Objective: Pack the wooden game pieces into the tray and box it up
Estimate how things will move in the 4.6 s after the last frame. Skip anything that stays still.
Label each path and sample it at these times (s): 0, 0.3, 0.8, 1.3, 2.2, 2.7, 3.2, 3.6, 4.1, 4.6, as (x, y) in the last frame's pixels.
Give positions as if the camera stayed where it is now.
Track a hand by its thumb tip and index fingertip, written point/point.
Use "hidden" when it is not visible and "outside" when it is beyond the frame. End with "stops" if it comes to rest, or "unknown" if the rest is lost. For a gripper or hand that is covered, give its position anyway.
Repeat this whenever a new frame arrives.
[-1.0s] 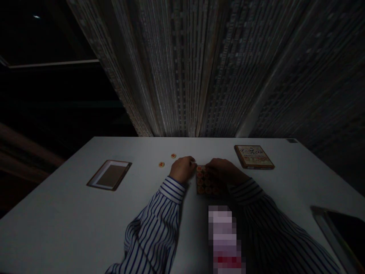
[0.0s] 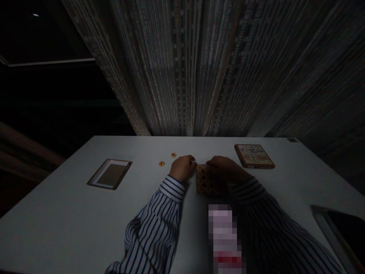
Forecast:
left hand: (195, 163)/(195, 160) (194, 161)/(194, 159) (190, 163)/(192, 164) (195, 190)/(192, 179) (196, 196)/(196, 185) (195, 195)/(196, 185) (194, 191)/(194, 185) (181, 188)/(183, 187) (161, 174)/(160, 168) (162, 169)/(159, 165)
right hand: (210, 167)/(206, 165) (211, 162)/(208, 162) (215, 162)/(209, 160) (228, 176)/(223, 175) (225, 179)/(220, 178) (225, 179)/(220, 175) (228, 176)/(223, 174) (216, 173)/(214, 173) (187, 175)/(186, 175) (176, 175)/(176, 175)

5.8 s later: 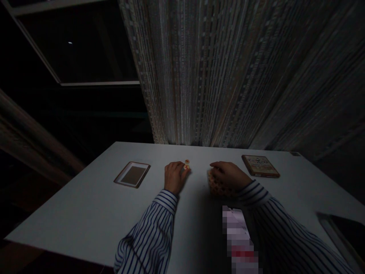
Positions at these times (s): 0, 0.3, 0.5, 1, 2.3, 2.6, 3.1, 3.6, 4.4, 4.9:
round wooden game piece: (186, 167) (197, 168) (207, 167) (227, 163) (228, 164) (228, 164) (229, 164) (228, 164) (225, 164) (226, 166)
left hand: (189, 170)/(186, 165) (200, 172)/(196, 166) (210, 170)/(206, 164) (232, 169)/(227, 162) (230, 170)/(226, 163) (229, 171)/(225, 163) (229, 168)/(227, 163) (226, 164)/(228, 164) (223, 163)/(225, 163) (215, 163)/(217, 163)
right hand: (213, 169)/(209, 166) (227, 165)/(222, 162) (234, 163)/(228, 161) (239, 164)/(235, 166) (230, 164)/(227, 165) (231, 164)/(227, 164) (231, 164)/(228, 164) (232, 165)/(227, 165) (228, 168)/(223, 163) (226, 169)/(224, 165)

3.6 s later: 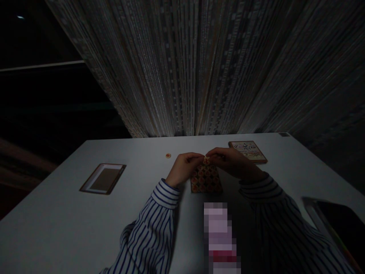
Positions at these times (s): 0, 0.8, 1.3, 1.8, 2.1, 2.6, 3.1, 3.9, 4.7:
round wooden game piece: (206, 158) (204, 159) (206, 160) (209, 163) (208, 164) (208, 165) (208, 165) (208, 165) hidden
left hand: (203, 159)/(207, 158) (201, 157)/(204, 157) (193, 157)/(197, 157) (188, 162)/(190, 162) stops

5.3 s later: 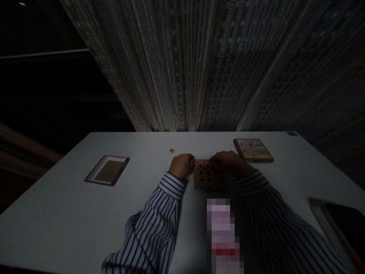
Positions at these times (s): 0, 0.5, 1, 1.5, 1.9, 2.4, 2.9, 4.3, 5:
left hand: (194, 160)/(195, 160) (194, 161)/(195, 160) (195, 161)/(195, 159) (195, 161)/(195, 159) (195, 161)/(195, 159) (194, 161)/(194, 160) (196, 186)/(190, 169) (194, 190)/(195, 177) (182, 173)/(182, 167)
right hand: (213, 163)/(210, 162) (213, 163)/(210, 163) (213, 163)/(211, 161) (213, 163)/(210, 163) (213, 163)/(210, 162) (218, 157)/(215, 155) (225, 177)/(220, 168) (223, 188)/(219, 171) (219, 173)/(216, 166)

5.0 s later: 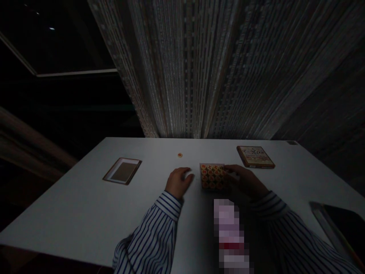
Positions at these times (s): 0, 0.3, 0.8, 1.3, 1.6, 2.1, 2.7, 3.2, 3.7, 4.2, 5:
round wooden game piece: (180, 155) (180, 155) (180, 156) (180, 156) (180, 156) (182, 151) (187, 153) (197, 161) (207, 165) (214, 166) (223, 158)
left hand: (191, 175)/(190, 170) (182, 165)/(181, 160) (182, 158)/(178, 155) (181, 156)/(178, 156) (181, 155)/(179, 156) (182, 151)/(181, 149) (189, 155)/(187, 151) (199, 164)/(198, 158) (207, 169)/(208, 162) (216, 170)/(216, 163) (224, 163)/(222, 155)
right hand: (225, 175)/(222, 169) (209, 164)/(206, 162) (192, 158)/(191, 158) unknown

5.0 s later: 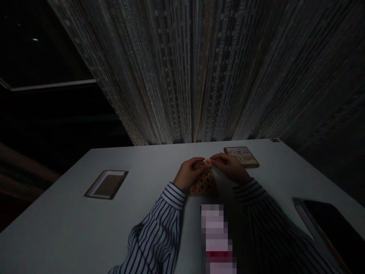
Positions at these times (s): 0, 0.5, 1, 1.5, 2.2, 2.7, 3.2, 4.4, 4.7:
left hand: (207, 168)/(206, 160) (206, 165)/(204, 156) (206, 165)/(205, 157) (205, 162)/(204, 157) (204, 163)/(205, 158) (203, 162)/(203, 158) (204, 162)/(203, 158) (200, 162)/(201, 159) (190, 171)/(189, 166)
right hand: (212, 161)/(210, 161) (210, 156)/(210, 155) (207, 158)/(207, 157) (207, 158)/(206, 158) (207, 158)/(206, 159) (207, 159)/(206, 159) (206, 160)/(205, 159) (206, 166)/(204, 159) (207, 165)/(205, 160)

